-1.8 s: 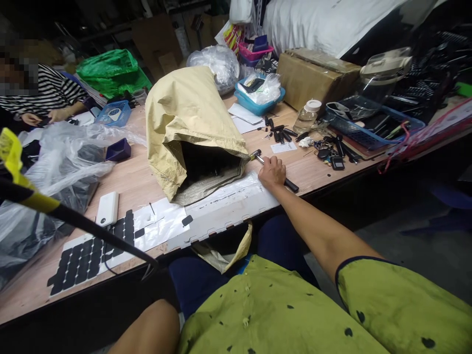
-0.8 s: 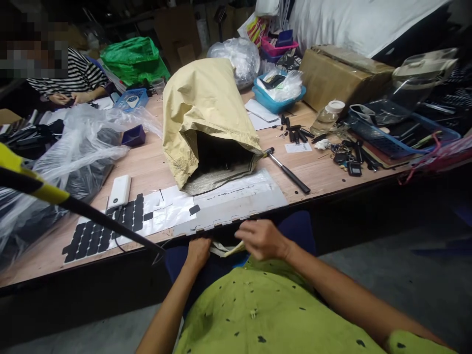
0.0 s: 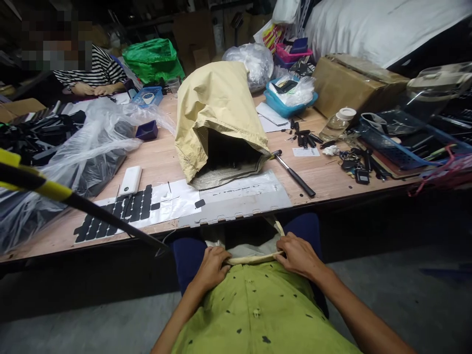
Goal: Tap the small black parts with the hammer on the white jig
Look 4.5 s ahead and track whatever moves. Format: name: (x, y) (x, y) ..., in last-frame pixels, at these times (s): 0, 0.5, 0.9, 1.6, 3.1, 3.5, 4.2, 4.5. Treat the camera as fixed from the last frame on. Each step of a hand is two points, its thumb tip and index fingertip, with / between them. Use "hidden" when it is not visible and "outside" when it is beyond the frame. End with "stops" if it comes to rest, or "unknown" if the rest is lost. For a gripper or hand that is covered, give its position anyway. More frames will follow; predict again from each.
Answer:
small hammer with black handle: (294, 174) (290, 173) (288, 174) (290, 173) (268, 204) (294, 177) (287, 173) (286, 173)
left hand: (226, 265)/(232, 260) (238, 182)/(238, 179) (228, 164)/(227, 164) (250, 195)/(251, 192) (251, 197)/(253, 193) (250, 200)/(251, 196) (239, 205)/(247, 199) (233, 169)/(241, 166)
right hand: (276, 252)/(278, 256) (291, 189)/(289, 185) (288, 180)/(290, 179) (290, 177)/(290, 176) (269, 208)/(263, 197) (295, 183)/(292, 175) (287, 178)/(287, 171) (286, 179)/(286, 171)

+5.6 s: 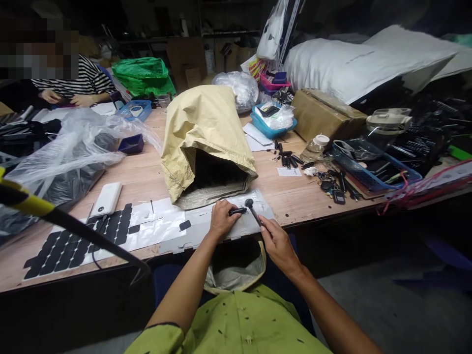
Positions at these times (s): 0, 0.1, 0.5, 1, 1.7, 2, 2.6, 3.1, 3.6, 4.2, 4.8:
small hammer with black handle: (258, 220) (257, 222) (251, 224) (281, 195) (278, 191) (276, 190) (276, 190) (272, 202) (255, 219) (271, 208) (278, 196)
small black part: hidden hidden hidden hidden hidden hidden (237, 209) (237, 208) (237, 207) (242, 209) (238, 249)
left hand: (238, 213)/(239, 210) (238, 213)/(239, 210) (239, 213)/(240, 211) (240, 216)/(240, 212) (230, 226)/(229, 215) (207, 180)/(205, 176) (237, 211)/(238, 202) (238, 211)/(238, 208) (240, 211)/(240, 209) (243, 212)/(243, 210) (238, 257)/(240, 247)
right hand: (261, 227)/(252, 216) (261, 228)/(251, 217) (257, 229)/(247, 220) (283, 199)/(280, 192) (278, 197)/(278, 190) (278, 197)/(277, 190) (276, 197)/(276, 189) (274, 207)/(268, 197) (259, 224)/(250, 214) (275, 214)/(268, 205) (281, 203)/(278, 195)

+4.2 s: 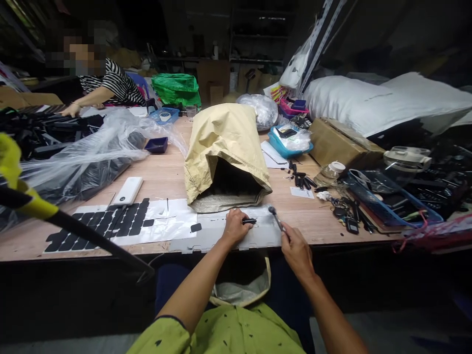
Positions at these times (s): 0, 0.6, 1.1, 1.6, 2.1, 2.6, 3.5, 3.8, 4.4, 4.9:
small hammer with black handle: (280, 225) (287, 215) (287, 216) (285, 217) (276, 224) (265, 232) (288, 211) stops
small black part: (249, 221) (241, 262) hidden hidden hidden hidden hidden hidden hidden hidden
small black part: hidden hidden hidden (239, 210) (244, 221) (246, 221) (247, 225) (243, 259) hidden hidden
left hand: (250, 225)/(250, 222) (240, 271)/(243, 260) (241, 189)/(236, 185) (239, 210)/(239, 207) (243, 223)/(244, 220) (245, 223)/(246, 221) (246, 228)/(247, 224) (241, 265)/(243, 256) (209, 193)/(215, 190) (233, 211)/(235, 207)
right hand: (283, 232)/(276, 222) (290, 223)/(287, 213) (289, 224)/(286, 214) (286, 223)/(284, 213) (279, 229)/(272, 218) (266, 237)/(258, 226) (289, 217)/(288, 210) stops

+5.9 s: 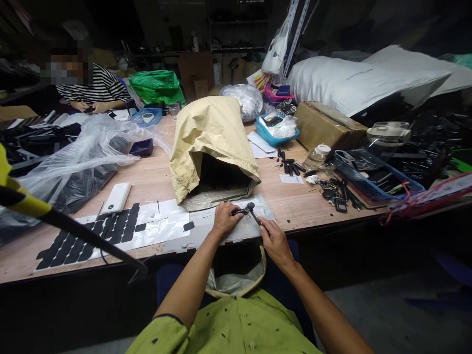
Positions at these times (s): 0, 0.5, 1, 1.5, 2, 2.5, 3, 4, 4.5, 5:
small hammer with black handle: (258, 221) (266, 215) (281, 198) (280, 199) (279, 199) (278, 198) (278, 197) (257, 218) (266, 216) (276, 197)
small black part: (240, 211) (244, 213) (244, 220) hidden hidden hidden hidden hidden hidden hidden
left hand: (241, 214)/(243, 211) (243, 216)/(243, 212) (245, 226)/(245, 220) (237, 242)/(237, 230) (212, 186)/(211, 187) (209, 192)/(213, 186) (239, 211)/(240, 206) (239, 213)/(240, 209) (240, 214)/(241, 211) (239, 216)/(239, 214)
right hand: (262, 225)/(253, 217) (271, 220)/(263, 212) (283, 202)/(280, 196) (282, 203)/(281, 196) (280, 203)/(279, 197) (279, 203)/(278, 196) (279, 203)/(278, 196) (260, 220)/(251, 212) (270, 220)/(262, 212) (277, 202)/(275, 197)

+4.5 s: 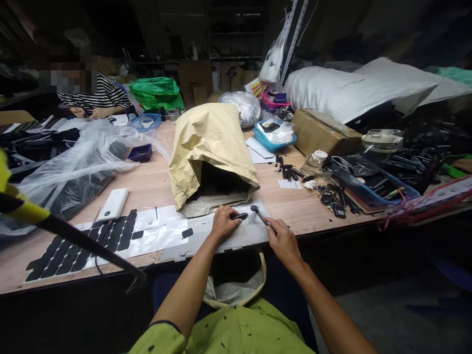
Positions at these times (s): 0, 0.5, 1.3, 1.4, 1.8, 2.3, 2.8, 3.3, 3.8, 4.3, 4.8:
small hammer with black handle: (265, 222) (275, 203) (275, 202) (275, 202) (273, 202) (273, 202) (272, 202) (274, 204) (260, 225) (254, 227) (279, 211)
small black part: hidden hidden hidden hidden hidden (209, 200) (227, 218) (234, 216) (238, 216) stops
left hand: (239, 220)/(240, 217) (238, 222)/(238, 220) (233, 273)/(235, 257) (232, 249)/(233, 236) (205, 190)/(202, 187) (210, 204)/(209, 200) (221, 223)/(229, 214) (235, 218)/(236, 214) (240, 218)/(240, 215) (241, 218)/(242, 216) (240, 222)/(241, 218)
right hand: (269, 227)/(261, 218) (276, 207)/(274, 203) (275, 206)/(274, 201) (275, 206)/(275, 201) (274, 207)/(273, 201) (273, 207)/(273, 201) (273, 207)/(272, 201) (276, 208)/(271, 200) (263, 230)/(255, 221) (256, 232)/(248, 221) (281, 216)/(276, 209)

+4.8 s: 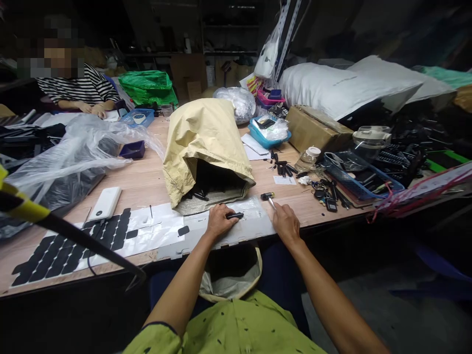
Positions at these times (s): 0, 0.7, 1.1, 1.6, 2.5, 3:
small hammer with black handle: (274, 206) (269, 203) (267, 203) (267, 203) (252, 226) (276, 208)
small black part: (201, 197) (201, 197) (199, 195) (235, 215) stops
left hand: (236, 218)/(236, 214) (214, 210)/(214, 211) (200, 192)/(197, 197) (232, 217)/(232, 215) (237, 217)/(238, 215) (237, 220)/(237, 217)
right hand: (275, 212)/(271, 205) (271, 209)/(269, 202) (268, 209)/(266, 201) (269, 208)/(266, 201) (254, 230)/(245, 220) (277, 210)/(271, 203)

